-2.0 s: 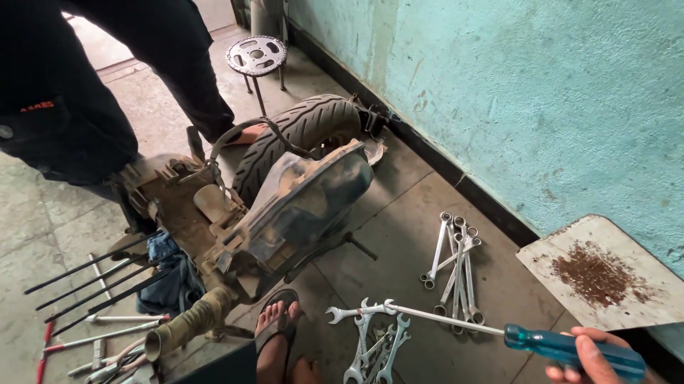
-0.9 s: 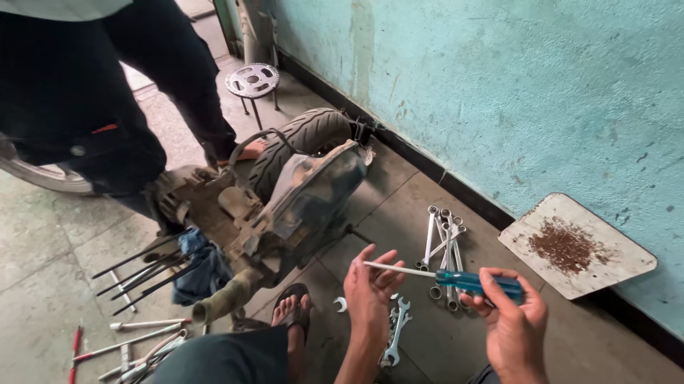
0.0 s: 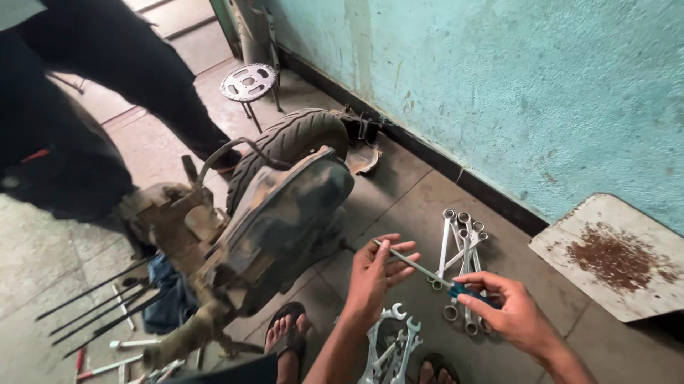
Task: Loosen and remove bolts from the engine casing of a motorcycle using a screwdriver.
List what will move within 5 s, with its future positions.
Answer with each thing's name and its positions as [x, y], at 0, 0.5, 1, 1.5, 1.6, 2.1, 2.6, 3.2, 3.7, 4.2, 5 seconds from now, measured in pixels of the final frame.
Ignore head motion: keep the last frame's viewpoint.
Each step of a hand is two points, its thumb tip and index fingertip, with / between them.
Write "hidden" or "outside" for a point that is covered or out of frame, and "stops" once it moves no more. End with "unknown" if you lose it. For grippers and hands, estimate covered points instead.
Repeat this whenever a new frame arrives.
blue-handled screwdriver: [449, 286] [416, 227] [386, 201] [383, 203] [384, 204] [381, 205] [380, 204] [384, 208] [388, 205] [388, 210] [391, 210]
left hand: [381, 243]/[395, 241] [372, 194]/[369, 185] [349, 174]/[348, 168] [351, 177]/[353, 174] [351, 178]/[352, 174] [353, 182]/[353, 176] [354, 182]/[355, 178] [356, 182]/[358, 179] [345, 175]/[358, 181] [345, 177]/[357, 184] [350, 179]/[356, 180]
right hand: [459, 299]/[454, 286] [424, 238]/[421, 225] [396, 206]/[395, 197] [391, 208]/[393, 198] [391, 208]/[392, 200] [392, 208]/[388, 204] [383, 210]/[384, 213] [396, 201]/[380, 207] [386, 214]/[385, 215] [391, 222]/[386, 206] [402, 218]/[401, 200]

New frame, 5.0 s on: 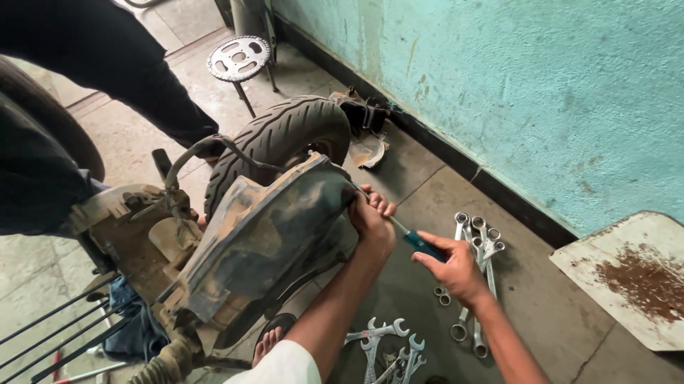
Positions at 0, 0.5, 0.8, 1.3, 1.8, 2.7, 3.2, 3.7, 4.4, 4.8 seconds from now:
left hand: [356, 188]/[364, 190] [357, 187]/[370, 190] [358, 187]/[371, 189] [357, 186]/[370, 186] [357, 185]/[370, 181] [363, 186]/[374, 180] [366, 187]/[378, 182] [367, 186]/[378, 184] [364, 184]/[375, 183] [363, 184]/[375, 179]
right hand: [424, 249]/[423, 224] [440, 237]/[410, 244] [426, 249]/[410, 242] [426, 251]/[430, 224] [443, 238]/[421, 238] [448, 237]/[421, 237] [443, 242]/[425, 236] [442, 240]/[419, 243] [426, 254]/[435, 224] [432, 248]/[436, 220]

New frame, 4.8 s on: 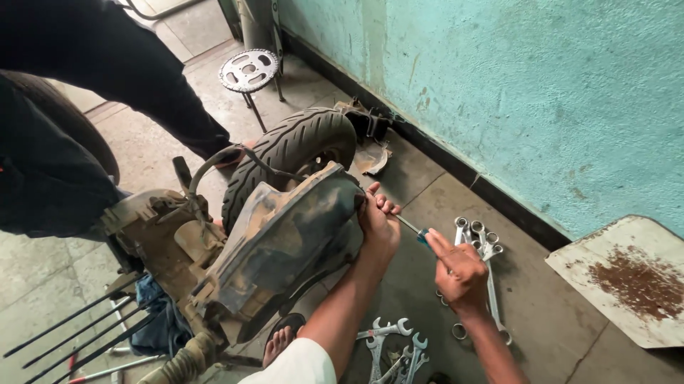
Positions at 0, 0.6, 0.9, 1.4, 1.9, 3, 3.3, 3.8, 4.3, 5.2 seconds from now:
blue-handled screwdriver: [421, 234] [419, 236] [422, 236] [423, 235] [420, 233] [422, 239] [420, 245] [420, 254] [393, 279] [409, 285]
left hand: [366, 191]/[377, 186] [371, 191]/[380, 183] [371, 190]/[382, 182] [372, 189]/[383, 181] [372, 190]/[381, 181] [381, 194]/[388, 187] [377, 193]/[384, 183] [377, 195]/[389, 193] [378, 221]/[387, 221] [391, 232]/[399, 227]
right hand: [434, 255]/[438, 227] [437, 255]/[438, 236] [443, 251]/[444, 246] [441, 255]/[448, 244] [443, 251]/[451, 247] [453, 246]/[450, 245] [435, 240]/[437, 237] [374, 183]/[371, 180] [374, 184]/[373, 181] [373, 189]/[369, 183]

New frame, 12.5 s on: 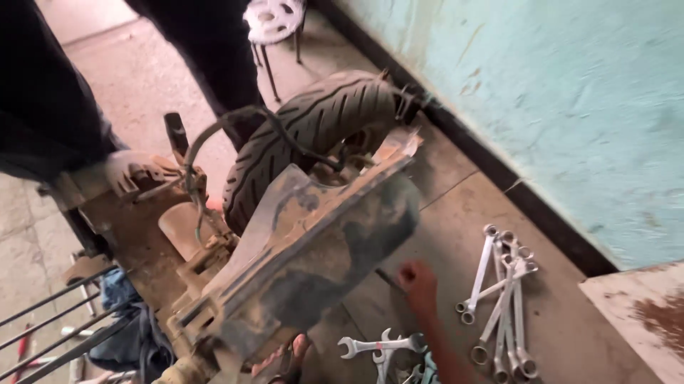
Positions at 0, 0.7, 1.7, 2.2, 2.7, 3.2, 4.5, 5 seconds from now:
blue-handled screwdriver: hidden hidden hidden hidden outside outside [377, 381] [368, 378]
right hand: [401, 274]/[405, 268] [345, 365]/[350, 358] [329, 372]/[328, 357] outside/[331, 370] outside outside outside/[381, 378] outside/[372, 377]

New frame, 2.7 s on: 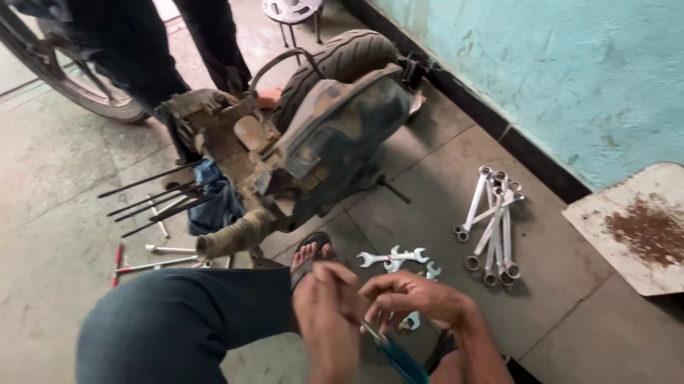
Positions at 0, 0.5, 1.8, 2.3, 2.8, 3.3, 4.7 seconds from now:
blue-handled screwdriver: [387, 347] [390, 272] [368, 229] [362, 227] [368, 231] [361, 227] [394, 241]
motorcycle engine assembly with rear wheel: [294, 139] [294, 139] [294, 139] [294, 139] [294, 139] [294, 139] [311, 143]
left hand: [321, 266]/[349, 277] [330, 239]/[336, 232] [321, 195]/[314, 184] [324, 193]/[318, 188] [305, 195]/[296, 190] [297, 200]/[297, 185] [311, 173]/[286, 96]
right hand: [378, 297]/[359, 298] [401, 284]/[391, 269] [373, 238]/[371, 226] [365, 235]/[364, 223] [369, 239]/[368, 226] [363, 234]/[362, 220] [401, 253]/[396, 242]

